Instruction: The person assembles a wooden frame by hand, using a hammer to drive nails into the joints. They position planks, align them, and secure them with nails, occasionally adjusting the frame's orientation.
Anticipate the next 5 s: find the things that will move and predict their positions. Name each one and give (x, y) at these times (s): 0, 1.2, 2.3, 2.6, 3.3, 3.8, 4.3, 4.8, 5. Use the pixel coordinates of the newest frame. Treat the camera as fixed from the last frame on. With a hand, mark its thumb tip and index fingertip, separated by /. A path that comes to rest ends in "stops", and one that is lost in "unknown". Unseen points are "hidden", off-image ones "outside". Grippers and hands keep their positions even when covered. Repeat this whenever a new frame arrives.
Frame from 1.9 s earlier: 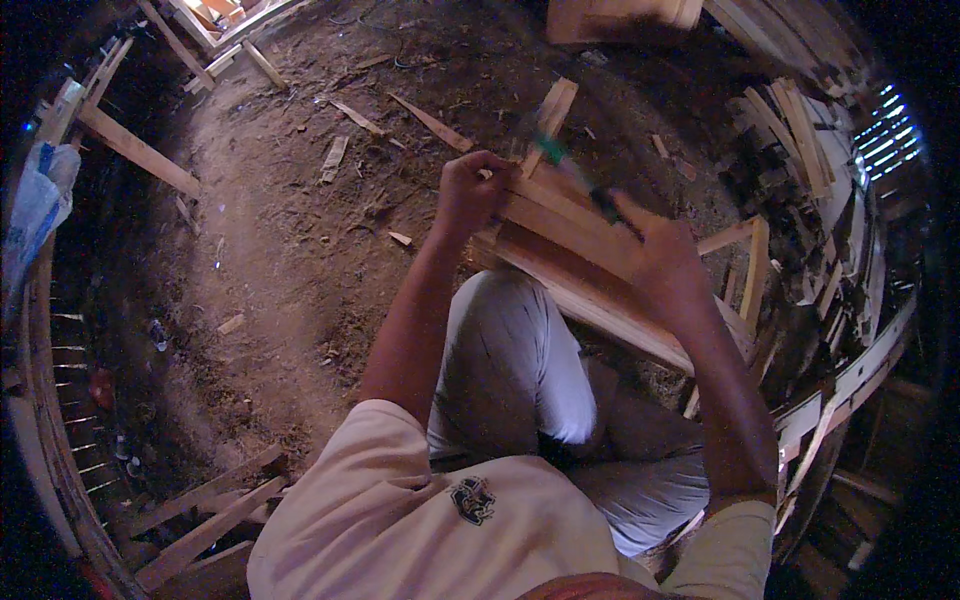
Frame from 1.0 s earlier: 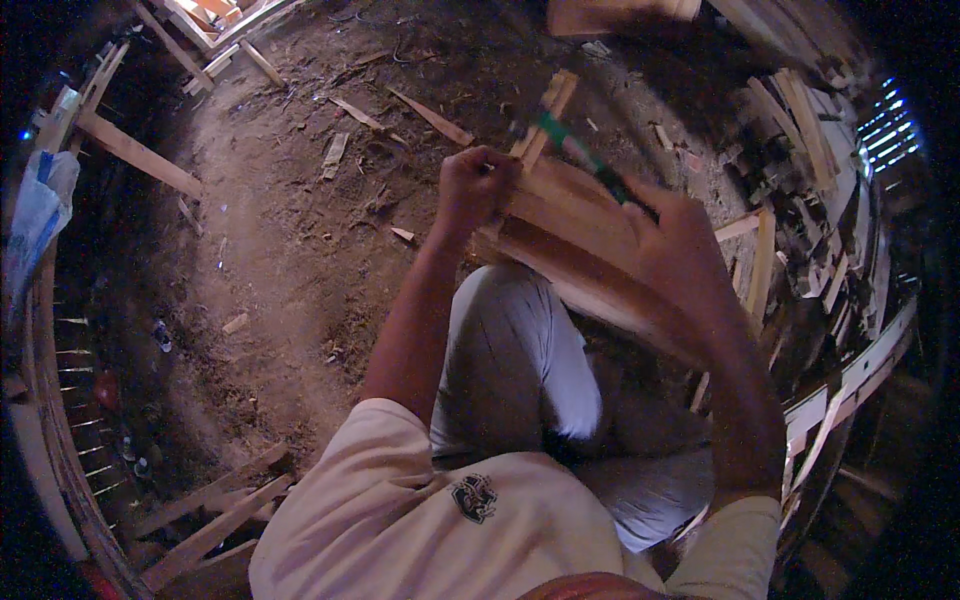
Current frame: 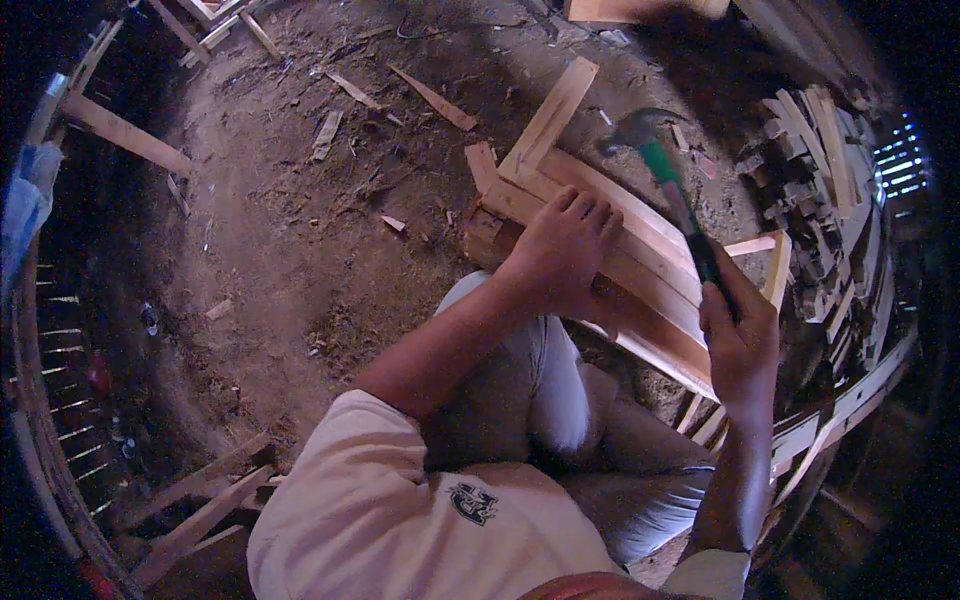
green-handled claw hammer: (672, 192) (659, 88) (584, 177) (590, 174) (589, 176) (700, 84) (594, 164) (661, 134) (617, 138)
right hand: (712, 293)/(714, 244) (688, 193)/(684, 147) (665, 240)/(653, 199) (673, 230)/(665, 187) (663, 255)/(650, 209) (714, 200)/(713, 160) (666, 240)/(654, 190) (670, 249)/(678, 191) (665, 241)/(668, 177)

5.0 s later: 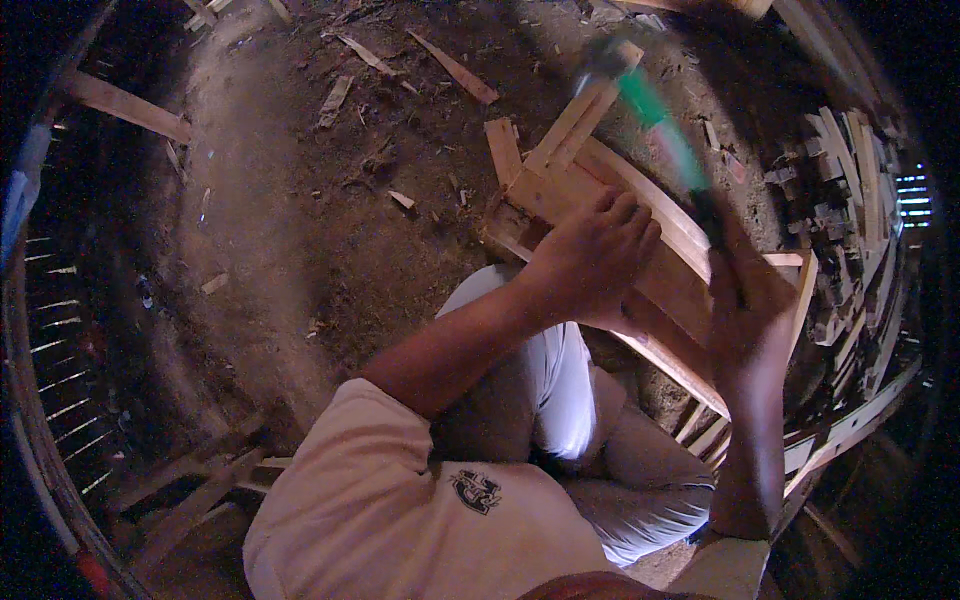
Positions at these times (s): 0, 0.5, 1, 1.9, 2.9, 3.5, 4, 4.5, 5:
green-handled claw hammer: (669, 141) (617, 197) (708, 150) (626, 182) (760, 490) (725, 402) (636, 199) (626, 214) (621, 221)
slatted wooden frame: (638, 274) (642, 277) (639, 273) (639, 275) (672, 299) (670, 301) (655, 277) stops
left hand: (638, 321)/(640, 228) (643, 327)/(643, 233) (640, 316)/(638, 227) (639, 327)/(642, 234) (625, 314)/(644, 218) (643, 311)/(675, 229) (664, 283)/(691, 252) (674, 308)/(698, 247) (663, 326)/(690, 252)
right hand: (706, 265)/(720, 196) (655, 310)/(673, 245) (715, 278)/(745, 221) (682, 299)/(682, 234) (723, 519)/(724, 515) (685, 473)/(707, 447) (641, 317)/(661, 254) (630, 341)/(661, 281) (623, 349)/(649, 280)

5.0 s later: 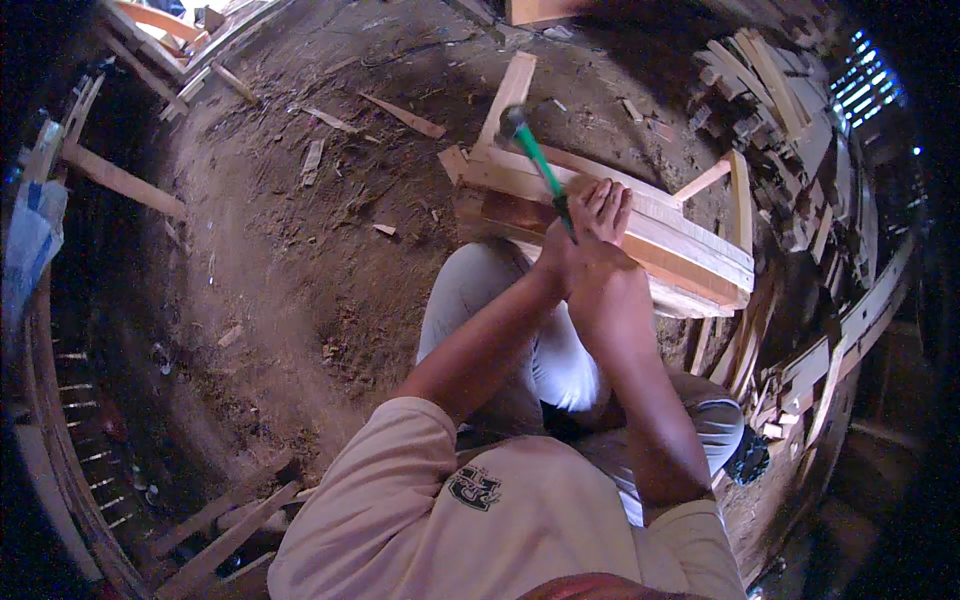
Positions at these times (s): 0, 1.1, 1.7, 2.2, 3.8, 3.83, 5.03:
slatted wooden frame: (607, 228) (626, 234) (620, 237) (622, 237) (614, 230) (615, 233) (606, 228)
long thin wooden slat: hidden (724, 386) (724, 386) (717, 371) (804, 363) (806, 361) (627, 187)
left hand: (627, 265)/(623, 192) (618, 166)/(576, 166) (616, 164)/(567, 175) (634, 174)/(580, 176) (645, 198)/(612, 201) (645, 199)/(613, 202) (461, 132)/(475, 123)
right hand: (583, 265)/(578, 201) (674, 464)/(678, 465) (681, 386)/(686, 385) (686, 387)/(698, 374) (744, 472)/(737, 461) (748, 470)/(744, 458) (738, 261)/(736, 234)

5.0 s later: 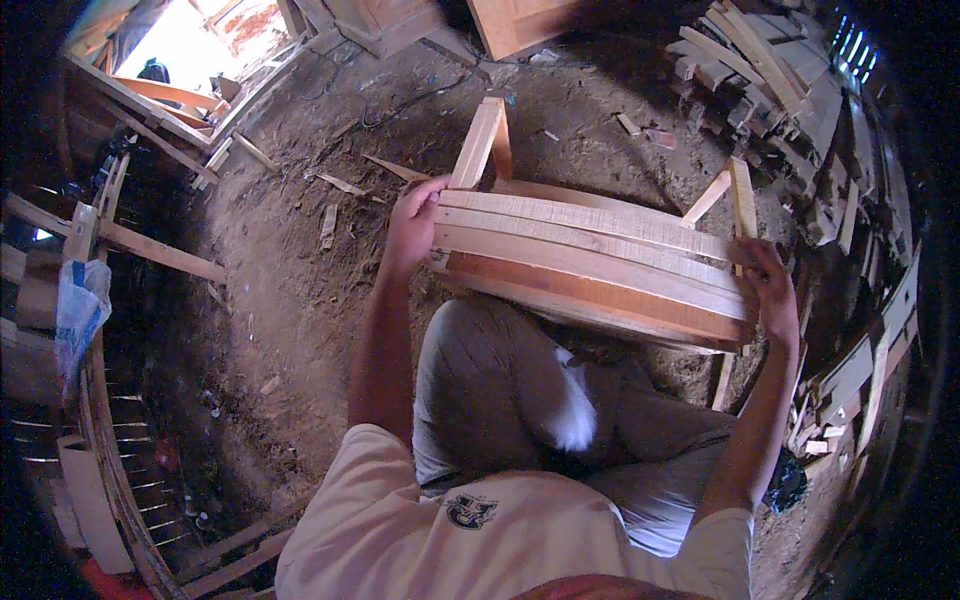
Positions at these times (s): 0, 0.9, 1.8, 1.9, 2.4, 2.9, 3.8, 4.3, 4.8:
slatted wooden frame: (593, 262) (602, 266) (577, 242) (573, 230) (570, 241) (583, 252) (630, 265) (608, 273) (610, 273)
long thin wooden slat: (597, 219) (622, 230) (562, 187) (574, 183) (574, 188) (587, 204) (636, 228) (619, 241) (630, 245)
left hand: (432, 192)/(445, 180) (414, 199)/(431, 183) (422, 176)/(417, 168) (424, 174)/(419, 167) (418, 180)/(411, 174) (433, 186)/(427, 178) (624, 168)/(611, 149) (726, 264)/(698, 264) (723, 262)/(698, 266)
right hand: (746, 274)/(741, 242) (749, 272)/(744, 257) (758, 270)/(767, 253) (782, 315)/(785, 308) (776, 475)/(772, 471) (778, 482)/(780, 474) (841, 354)/(854, 345) (774, 274)/(778, 259) (774, 269)/(774, 258)

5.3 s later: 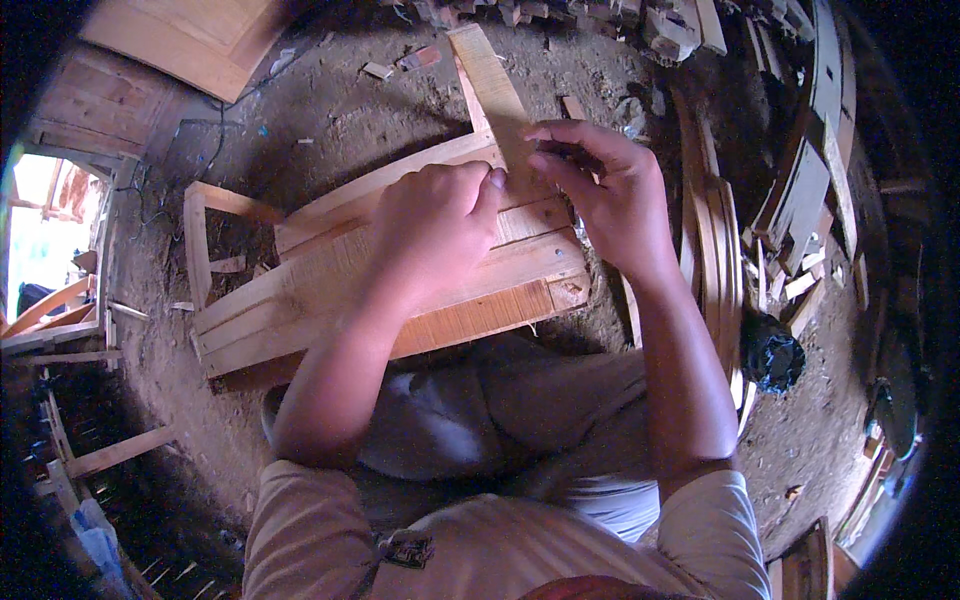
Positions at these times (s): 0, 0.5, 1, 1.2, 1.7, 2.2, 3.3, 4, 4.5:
green-handled claw hammer: hidden hidden hidden hidden hidden hidden (726, 178) (671, 88) (657, 125)
small metal nail: (533, 145) (518, 129) (519, 126) (520, 139) hidden hidden (559, 154) stops
left hand: (498, 177)/(480, 200) (492, 169)/(487, 123) (499, 162)/(519, 114) (506, 165)/(522, 119) (498, 150)/(493, 109) (488, 137)/(483, 122) (563, 149)/(551, 144) (564, 152)/(549, 151) (567, 153)/(548, 152)
right hand: (540, 163)/(535, 137) (530, 155)/(526, 130) (527, 159)/(528, 130) (526, 169)/(524, 129) (694, 170)/(710, 112) (656, 427)/(669, 418) (783, 281)/(777, 241) (762, 197)/(744, 143) (755, 215)/(739, 157)

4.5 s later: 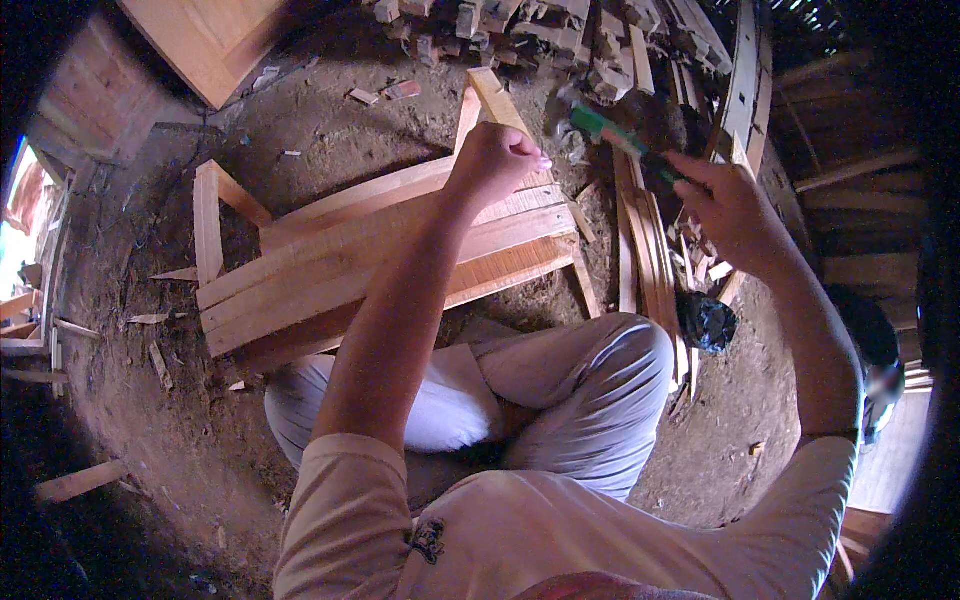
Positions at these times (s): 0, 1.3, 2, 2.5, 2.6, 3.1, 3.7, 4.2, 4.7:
green-handled claw hammer: (618, 139) (637, 144) (619, 75) (608, 144) (624, 115) (684, 240) (567, 435) (555, 439) (555, 439)
slatted wooden frame: (387, 258) (386, 251) (378, 255) (381, 255) (382, 256) (380, 256) (373, 240) (378, 236) (364, 233)
long thin wooden slat: (367, 228) (370, 223) (357, 228) (363, 227) (364, 228) (373, 223) (438, 221) stops
left hand: (548, 163)/(532, 163) (527, 282)/(483, 164) (530, 265)/(491, 175) (531, 263)/(486, 182) (532, 260)/(485, 182) (535, 251)/(483, 162) (474, 142)/(467, 137) (474, 144)/(470, 144) (452, 139)/(448, 138)
right hand: (680, 185)/(667, 156) (690, 196)/(674, 167) (682, 143)/(668, 111) (674, 173)/(660, 146) (681, 167)/(668, 139) (687, 314)/(688, 292) (632, 448)/(628, 440) (699, 321)/(695, 318) (697, 309)/(688, 321)

